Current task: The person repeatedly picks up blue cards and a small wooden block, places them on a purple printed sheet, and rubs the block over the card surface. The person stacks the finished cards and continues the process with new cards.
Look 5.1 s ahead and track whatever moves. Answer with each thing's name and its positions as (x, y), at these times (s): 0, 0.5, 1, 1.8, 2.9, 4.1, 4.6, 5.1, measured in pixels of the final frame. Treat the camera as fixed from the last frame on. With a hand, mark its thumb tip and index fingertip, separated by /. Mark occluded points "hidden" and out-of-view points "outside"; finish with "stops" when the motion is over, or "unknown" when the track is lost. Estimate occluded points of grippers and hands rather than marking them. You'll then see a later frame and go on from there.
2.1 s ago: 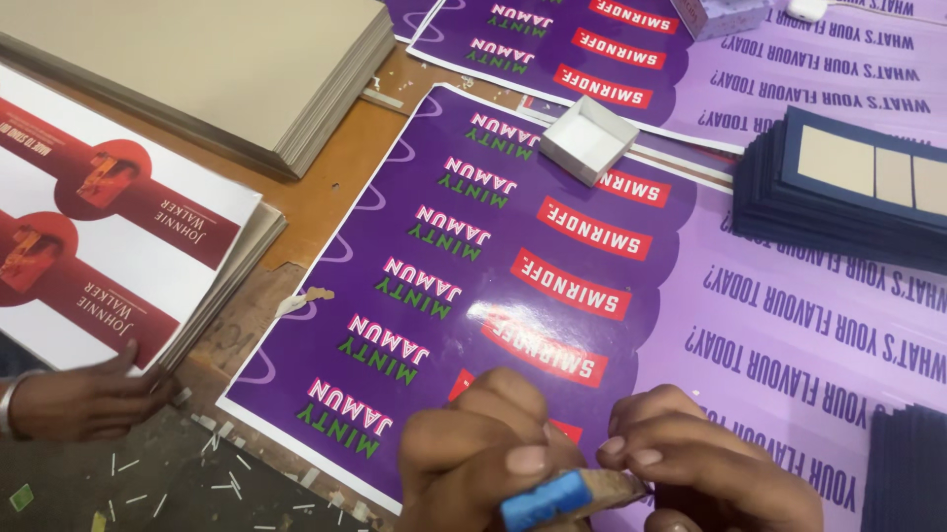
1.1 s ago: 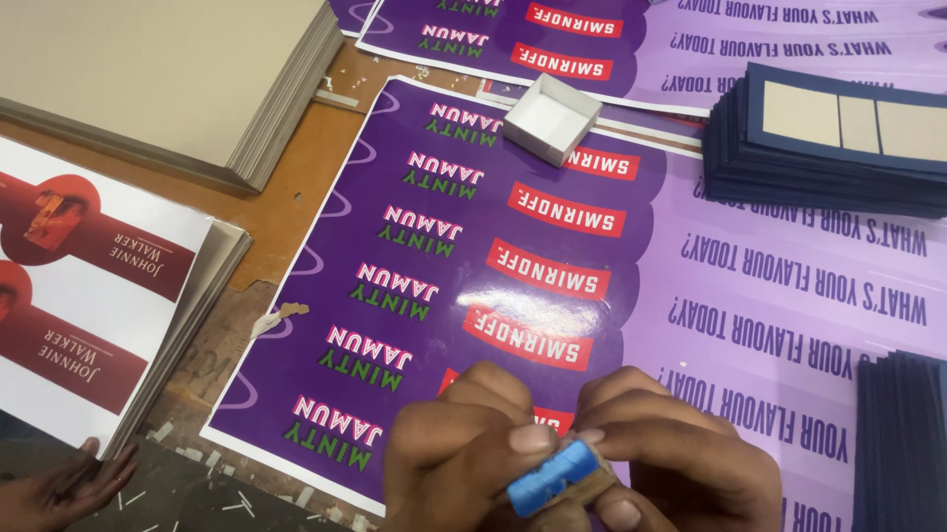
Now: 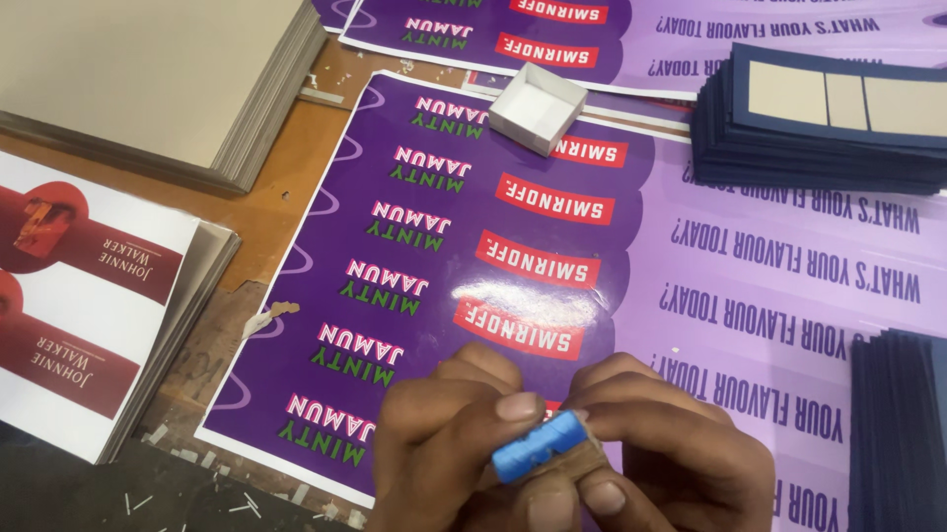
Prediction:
flat wooden stick with blue tip: (553, 461) (555, 456) (545, 452) hidden (446, 483) (431, 452) (401, 522) (359, 376)
blue Veylor card with beige backing: hidden hidden hidden hidden (496, 57) (548, 108) (583, 342) (565, 339)
left hand: (574, 465)/(532, 399) (575, 475)/(532, 389) (561, 477)/(520, 393) (725, 396)/(698, 427) (392, 466)/(358, 476) (414, 451)/(388, 436) (262, 470)/(282, 502) (309, 439)/(363, 359)
right hand: (592, 482)/(576, 416) (589, 477)/(578, 412) (581, 473)/(566, 410) (740, 482)/(654, 425) (529, 91)/(572, 6) (596, 150)/(590, 146) (614, 365)/(652, 314) (537, 319)/(554, 264)

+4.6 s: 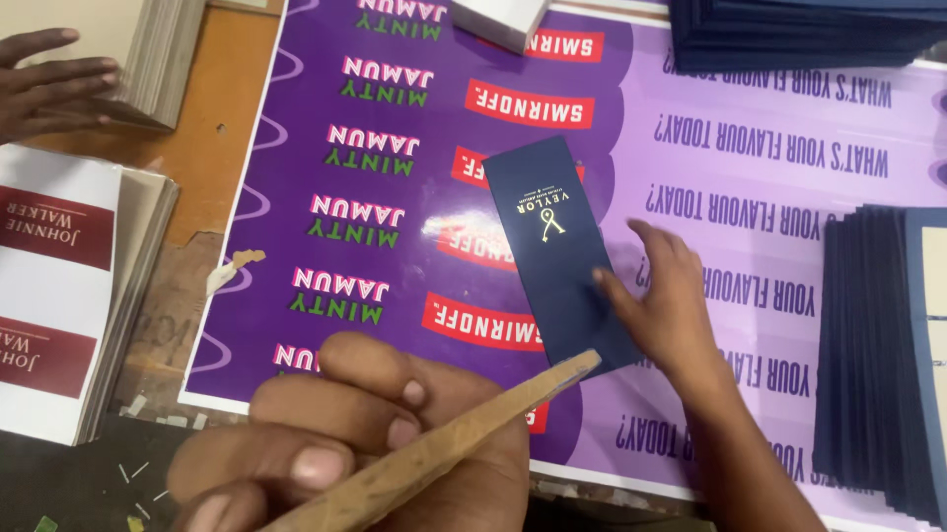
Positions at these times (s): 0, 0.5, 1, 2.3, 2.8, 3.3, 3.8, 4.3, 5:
flat wooden stick with blue tip: (422, 458) (353, 320) (443, 227) (481, 210) (470, 207) (448, 201) (406, 211) (420, 196) (412, 174)
blue Veylor card with beige backing: (565, 259) (546, 258) (542, 243) (570, 229) (560, 226) (558, 227) (537, 240) (573, 225) (548, 229)
left hand: (262, 433)/(291, 460) (310, 395)/(354, 301) (506, 207)/(460, 173) (543, 177)/(496, 152) (533, 176)/(489, 153) (491, 150)/(474, 144) (446, 152)/(419, 152) (462, 160)/(463, 136) (457, 150)/(469, 127)
right hand: (598, 278)/(632, 222) (516, 242)/(528, 182) (527, 207)/(527, 160) (604, 368)/(621, 304) (530, 298)/(534, 241) (520, 213)/(521, 158) (502, 249)/(525, 177) (591, 213)/(588, 149) (504, 215)/(517, 165)

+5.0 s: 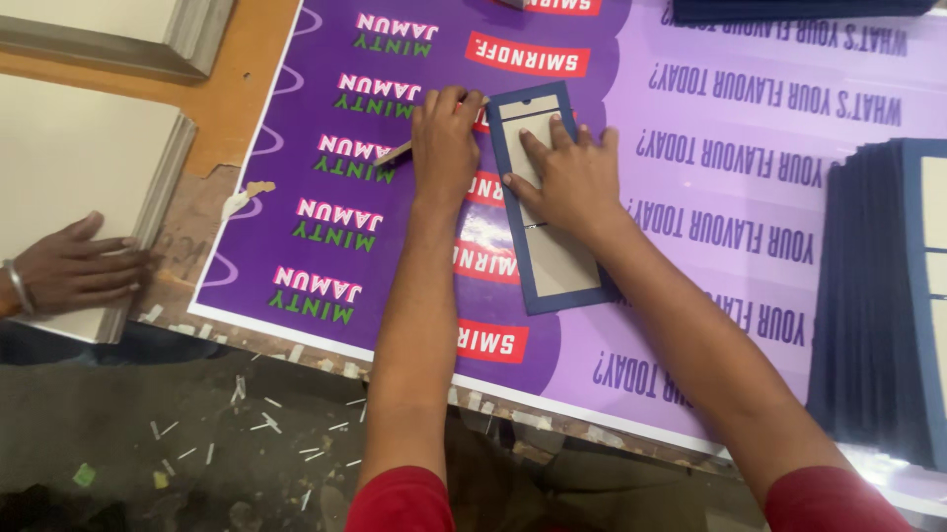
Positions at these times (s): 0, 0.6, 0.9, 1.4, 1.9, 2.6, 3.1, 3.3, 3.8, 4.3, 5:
flat wooden stick with blue tip: (425, 139) (435, 144) (441, 181) (449, 276) (455, 321) (411, 267) (397, 271) (384, 244) (399, 276) (386, 321) (387, 312)
blue Veylor card with beige backing: (555, 197) (548, 196) (545, 195) (540, 190) (537, 189) (543, 223) (564, 206) (564, 201) (565, 201) (557, 212) (537, 260)
left hand: (469, 117)/(481, 94) (479, 130)/(496, 109) (488, 167)/(501, 143) (494, 271)/(516, 249) (508, 319)/(520, 295) (444, 262)/(455, 228) (436, 259)/(440, 229) (427, 227)/(433, 207) (447, 268)/(457, 245) (428, 297)/(435, 271) (425, 274)/(429, 252)
right hand: (511, 180)/(526, 134) (530, 155)/(523, 116) (525, 153)/(520, 115) (521, 150)/(515, 112) (518, 149)/(512, 110) (488, 220)/(518, 119) (525, 271)/(476, 192) (498, 270)/(472, 203) (501, 273)/(473, 208) (493, 248)/(466, 217) (466, 234)/(440, 192)

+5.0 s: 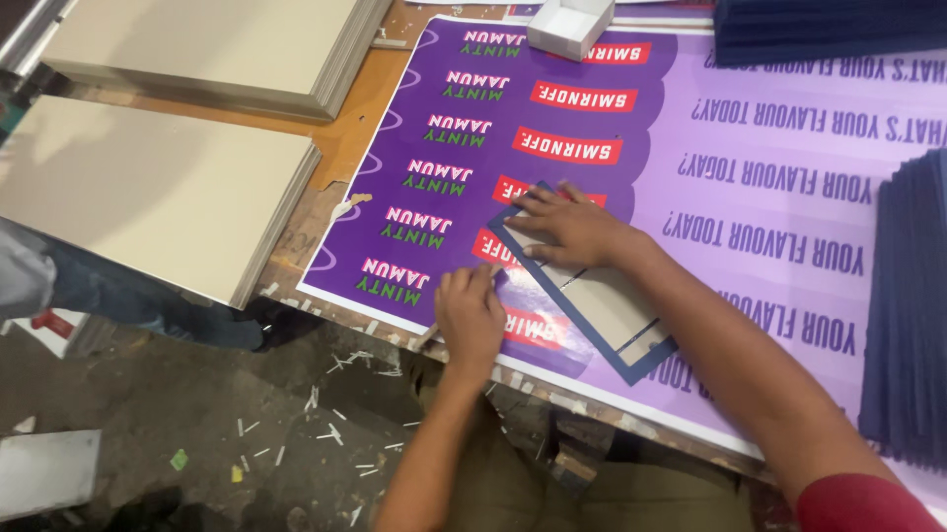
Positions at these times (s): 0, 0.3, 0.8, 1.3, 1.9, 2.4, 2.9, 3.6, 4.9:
flat wooden stick with blue tip: (451, 312) (464, 253) (488, 234) (529, 335) (548, 393) (512, 344) (497, 336) (480, 270) (479, 329)
blue Veylor card with beige backing: (592, 281) (607, 258) (605, 264) (600, 260) (597, 257) (596, 257) (633, 228) (639, 222) (621, 327)
left hand: (488, 282)/(492, 263) (496, 219)/(498, 204) (526, 223)/(536, 208) (584, 334)/(596, 311) (601, 401)/(613, 360) (562, 331)/(574, 306) (544, 314)/(543, 285) (532, 257)/(535, 244) (525, 317)/(528, 293)
right hand: (526, 252)/(506, 216) (557, 210)/(543, 180) (560, 210)/(545, 182) (561, 206)/(544, 180) (560, 205)/(543, 179) (550, 222)/(550, 172) (577, 270)/(551, 202) (581, 287)/(548, 223) (550, 290)/(520, 221)

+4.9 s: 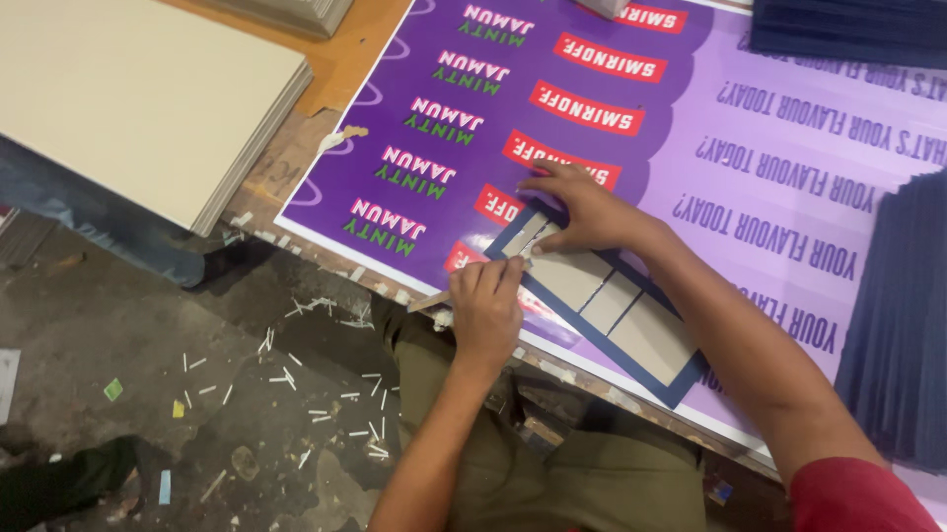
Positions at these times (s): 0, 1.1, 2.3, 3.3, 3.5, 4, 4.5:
flat wooden stick with blue tip: (463, 288) (440, 242) (447, 257) (458, 308) (451, 309) (408, 260) (411, 252)
blue Veylor card with beige backing: (604, 303) (605, 219) (609, 219) (609, 216) (607, 215) (611, 250) (618, 204)
left hand: (511, 282)/(518, 257) (482, 234)/(491, 211) (489, 249)/(507, 239) (507, 309)/(524, 288) (494, 299)/(505, 277) (451, 231)/(449, 199) (474, 228)/(472, 203)
right hand: (539, 258)/(518, 182) (546, 267)/(526, 207) (548, 261)/(532, 204) (540, 261)/(538, 217) (543, 261)/(527, 200) (542, 287)/(535, 202) (549, 189)/(554, 160)

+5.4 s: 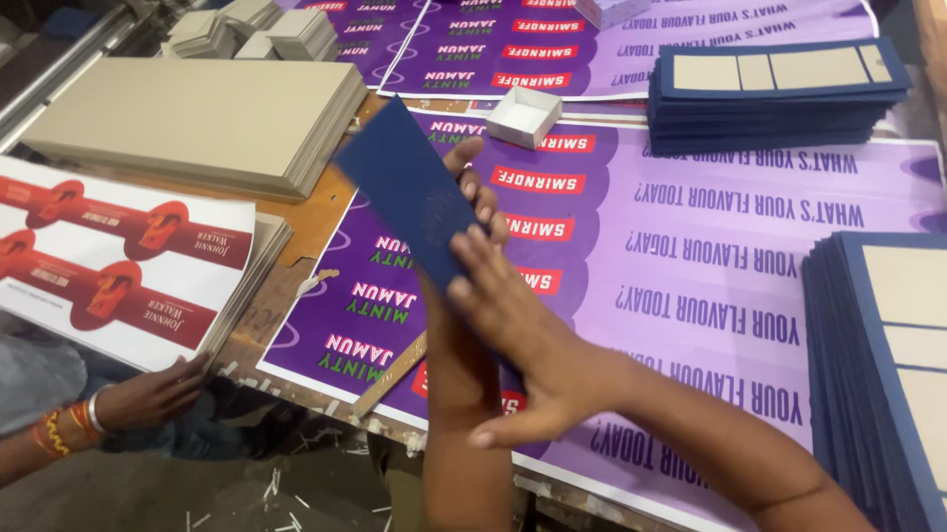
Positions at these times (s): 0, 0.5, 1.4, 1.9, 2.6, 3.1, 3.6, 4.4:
blue Veylor card with beige backing: (436, 229) (476, 211) (688, 224) (671, 268) (474, 188) (383, 247) (460, 170) (700, 133)
left hand: (428, 158)/(486, 118) (473, 146)/(560, 110) (650, 219)/(758, 173) (707, 220)/(750, 200) (411, 172)/(485, 113) (261, 263)/(299, 175) (356, 183)/(432, 106) (648, 193)/(707, 185)
right hand: (477, 431)/(463, 287) (504, 356)/(491, 294) (715, 192)/(758, 111) (728, 194)/(732, 79) (468, 295)/(466, 208) (517, 301)/(509, 274) (548, 222)/(539, 201) (651, 204)/(681, 97)

